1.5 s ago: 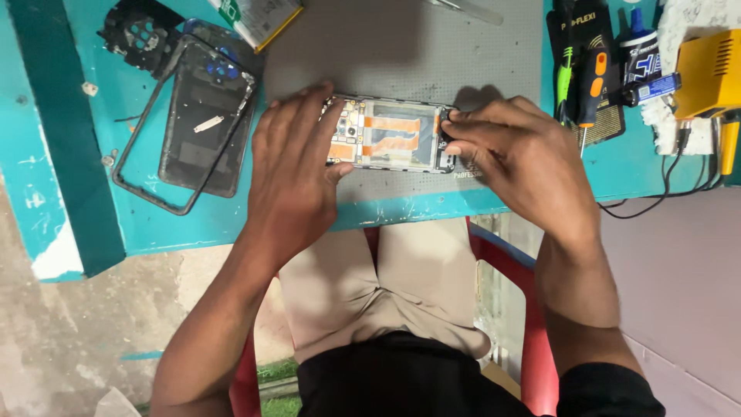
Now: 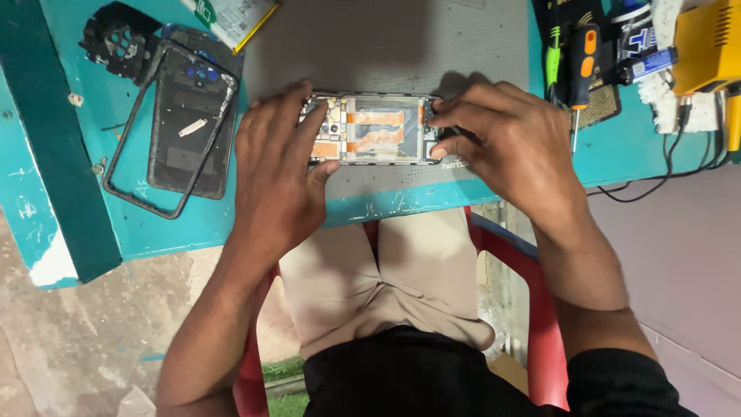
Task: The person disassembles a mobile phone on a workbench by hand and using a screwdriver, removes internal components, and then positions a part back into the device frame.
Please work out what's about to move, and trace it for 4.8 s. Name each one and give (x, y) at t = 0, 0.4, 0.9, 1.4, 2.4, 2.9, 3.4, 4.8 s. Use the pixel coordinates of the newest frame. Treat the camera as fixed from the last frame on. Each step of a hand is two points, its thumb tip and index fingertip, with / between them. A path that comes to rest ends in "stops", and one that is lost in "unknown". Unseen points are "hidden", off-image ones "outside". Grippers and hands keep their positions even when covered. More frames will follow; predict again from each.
opened phone body with exposed circuitry: (373, 129) (375, 143) (366, 142) (366, 138) (363, 137) (366, 136) (365, 145) (358, 143)
orange and dark blue screwdriver: (584, 70) (584, 70) (584, 70) (584, 70) (584, 70) (584, 70) (584, 70) (490, 137)
left hand: (335, 166)/(324, 107) (346, 160)/(319, 115) (407, 168)/(413, 128) (422, 173)/(420, 129) (417, 172)/(418, 125) (416, 172)/(419, 127) (416, 171)/(419, 126) (413, 177)/(412, 136)
right hand: (433, 150)/(437, 121) (437, 148)/(434, 106) (432, 150)/(438, 95) (433, 146)/(440, 94) (541, 65)/(571, 34) (566, 65)/(582, 29) (675, 42)/(682, 25) (455, 160)/(541, 122)

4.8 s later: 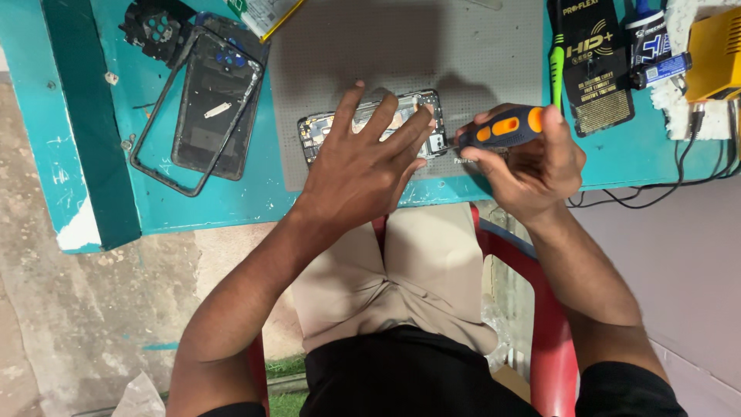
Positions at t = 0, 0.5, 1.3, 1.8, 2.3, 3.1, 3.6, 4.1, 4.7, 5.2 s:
orange and dark blue screwdriver: (500, 129) (498, 133) (482, 141) (462, 139) (465, 136) (460, 135) (458, 137) (464, 134) stops
left hand: (424, 167)/(424, 128) (422, 167)/(422, 129) (421, 166)/(422, 129) (421, 166)/(413, 145) (421, 166)/(416, 143) (420, 164)/(422, 127) (420, 163)/(422, 137) (421, 163)/(427, 122) (422, 164)/(425, 126) (422, 164)/(421, 131)
right hand: (466, 151)/(549, 107) (462, 157)/(542, 113) (441, 160)/(512, 126) (451, 160)/(469, 120) (444, 163)/(480, 118) (441, 162)/(472, 123) (437, 161)/(469, 121) (438, 157)/(479, 116) (442, 162)/(469, 115) (441, 168)/(471, 116)

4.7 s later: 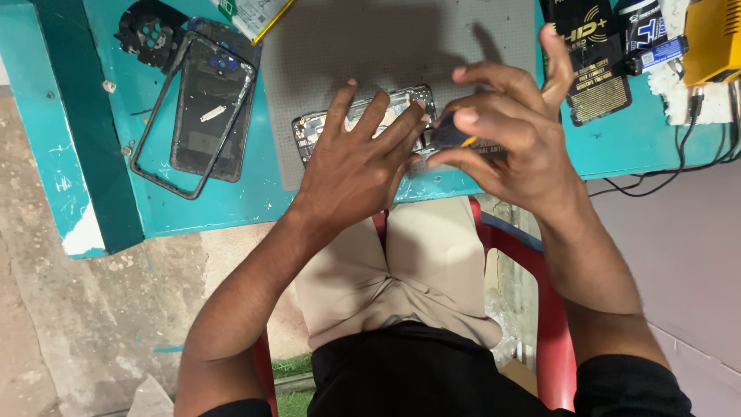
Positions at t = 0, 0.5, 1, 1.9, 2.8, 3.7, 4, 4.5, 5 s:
orange and dark blue screwdriver: (453, 130) (455, 125) (448, 134) (448, 130) (439, 136) (563, 64) (543, 72) (541, 71) (534, 69)
left hand: (416, 161)/(417, 122) (416, 161)/(413, 128) (412, 159)/(415, 126) (412, 160)/(418, 119) (409, 157)/(416, 122) (423, 155)/(397, 99) (424, 160)/(412, 99) stops
right hand: (435, 158)/(457, 109) (434, 164)/(458, 110) (432, 158)/(451, 118) (427, 153)/(448, 104) (428, 146)/(442, 112) (509, 82)/(621, 44) (496, 89)/(604, 50) (494, 93)/(601, 50) (486, 93)/(592, 47)

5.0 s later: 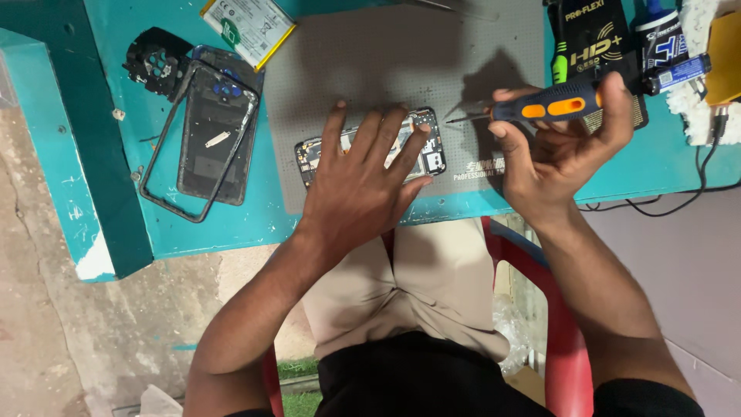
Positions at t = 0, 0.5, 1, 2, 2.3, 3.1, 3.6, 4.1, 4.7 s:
opened phone body with exposed circuitry: (369, 152) (369, 152) (370, 151) (373, 165) (371, 166) (372, 172) (369, 183) (447, 247) (449, 257)
orange and dark blue screwdriver: (546, 105) (545, 106) (541, 110) (539, 92) (535, 81) (471, 89) (474, 94) stops
left hand: (428, 183)/(421, 126) (429, 182)/(420, 125) (427, 184)/(421, 120) (426, 177)/(438, 146) (422, 178)/(438, 148) (413, 176)/(438, 155) (421, 187)/(434, 175) (441, 255)/(434, 228) (437, 258)/(433, 232)
right hand: (497, 121)/(610, 88) (499, 122)/(611, 84) (494, 121)/(602, 87) (492, 127)/(606, 77) (491, 127)/(579, 70) (466, 116)/(493, 75) (430, 182)/(447, 163) (472, 238)/(489, 216) (480, 240)/(483, 213)

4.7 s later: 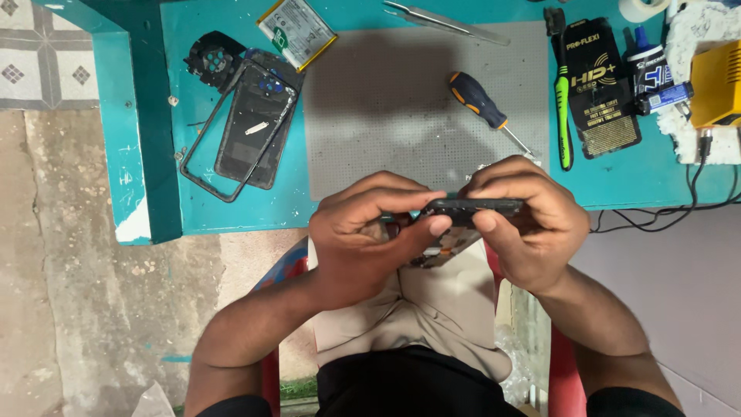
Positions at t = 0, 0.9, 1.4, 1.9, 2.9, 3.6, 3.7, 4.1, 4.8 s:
opened phone body with exposed circuitry: (452, 226) (401, 205) (396, 153) (390, 155) (377, 147) (374, 149) (374, 149) (372, 151) (373, 159)
orange and dark blue screwdriver: (478, 101) (478, 101) (478, 101) (478, 101) (484, 88) (465, 112) (465, 112) (465, 112) (500, 78)
left hand: (440, 223)/(438, 199) (414, 184)/(416, 156) (436, 199)/(435, 119) (418, 183)/(430, 126) (417, 180)/(418, 119) (415, 178)/(414, 122) (413, 179)/(413, 123) (412, 183)/(414, 126) (414, 192)/(417, 136)
right hand: (479, 211)/(482, 192) (433, 204)/(426, 196) (446, 141)/(427, 153) (436, 146)/(444, 150) (492, 116)/(501, 90) (430, 203)/(425, 194) (425, 201)/(428, 194) (430, 196)/(433, 192) (484, 116)/(492, 121)

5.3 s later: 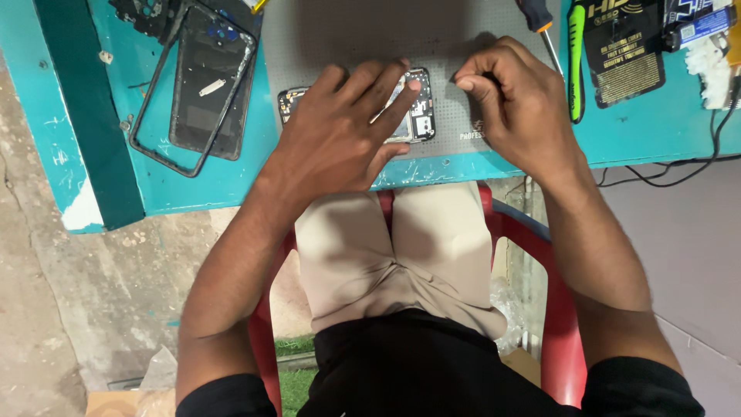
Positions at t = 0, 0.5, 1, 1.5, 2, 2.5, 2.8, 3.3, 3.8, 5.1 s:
right hand: (459, 75)/(473, 78) (440, 74)/(445, 68) (429, 75)/(435, 69) (428, 77)/(432, 70) (429, 76)/(437, 68) (432, 75)/(438, 69) (433, 74)/(440, 70) (434, 73)/(442, 68) (439, 71)/(445, 66) (436, 90)/(430, 77)

